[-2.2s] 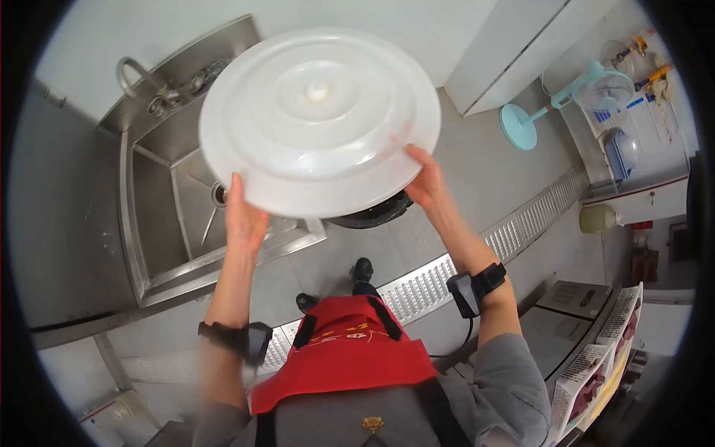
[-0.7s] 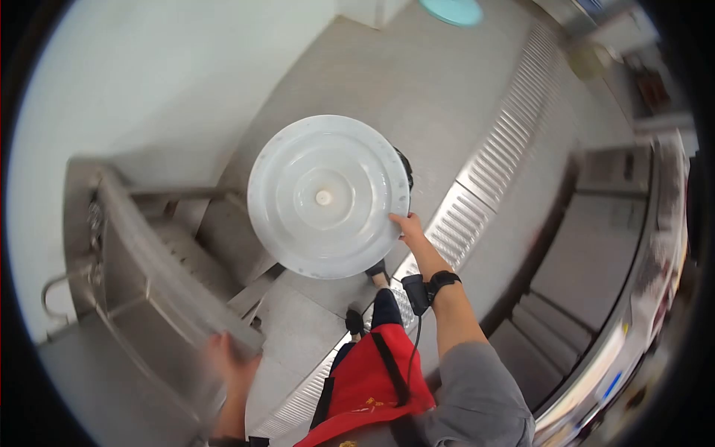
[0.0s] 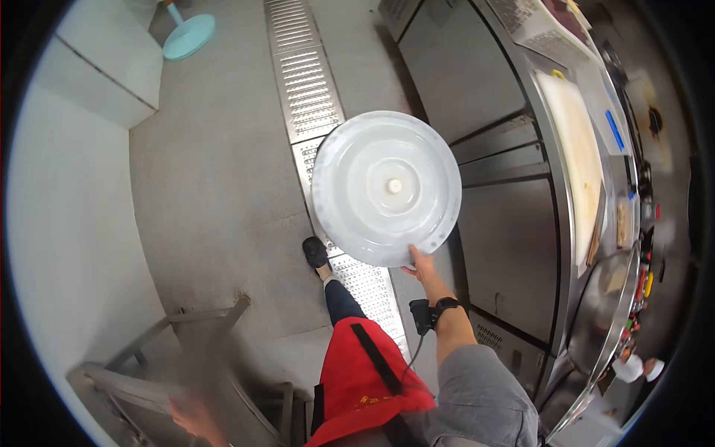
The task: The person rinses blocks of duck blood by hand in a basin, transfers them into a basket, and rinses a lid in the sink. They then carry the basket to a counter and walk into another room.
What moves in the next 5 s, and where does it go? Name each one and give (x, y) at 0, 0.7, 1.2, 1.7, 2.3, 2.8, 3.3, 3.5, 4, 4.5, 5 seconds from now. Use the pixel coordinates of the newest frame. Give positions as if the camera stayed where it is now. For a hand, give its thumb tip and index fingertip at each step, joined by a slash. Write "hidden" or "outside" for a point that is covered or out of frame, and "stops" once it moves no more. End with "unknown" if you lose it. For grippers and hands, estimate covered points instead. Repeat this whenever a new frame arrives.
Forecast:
round white plastic lid: (388, 188) (403, 141) (414, 103) (414, 103) (414, 103) (414, 103) (414, 103) (414, 103) hidden hidden hidden
large stainless steel basin: (603, 311) (603, 311) (603, 311) (603, 311) (603, 311) (616, 311) (665, 203) (627, 76) outside (435, 40) (407, 73)

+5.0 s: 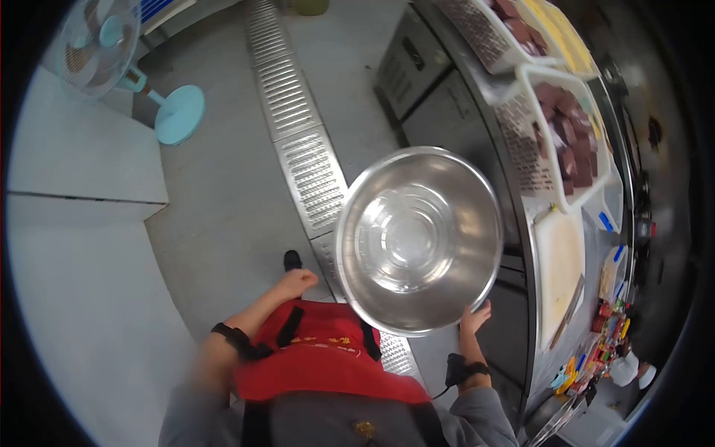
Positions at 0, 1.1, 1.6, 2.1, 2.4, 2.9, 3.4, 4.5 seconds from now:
large stainless steel basin: (418, 240) (424, 117) hidden hidden hidden hidden hidden hidden
left hand: (315, 283)/(313, 284) (190, 41)/(191, 48) outside outside outside outside outside outside
right hand: (468, 307)/(484, 300) (343, 22)/(341, 35) (354, 20)/(350, 24) outside outside outside outside outside

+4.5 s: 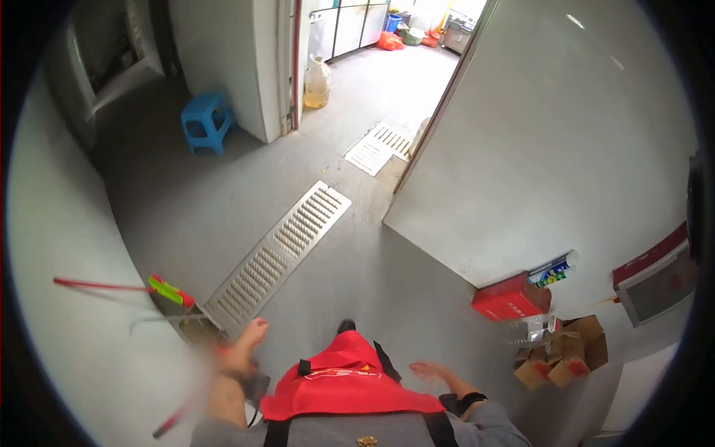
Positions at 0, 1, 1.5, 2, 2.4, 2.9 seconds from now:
left hand: (268, 326)/(267, 324) (287, 111)/(286, 113) unknown
right hand: (412, 370)/(409, 369) (396, 151)/(393, 152) unknown

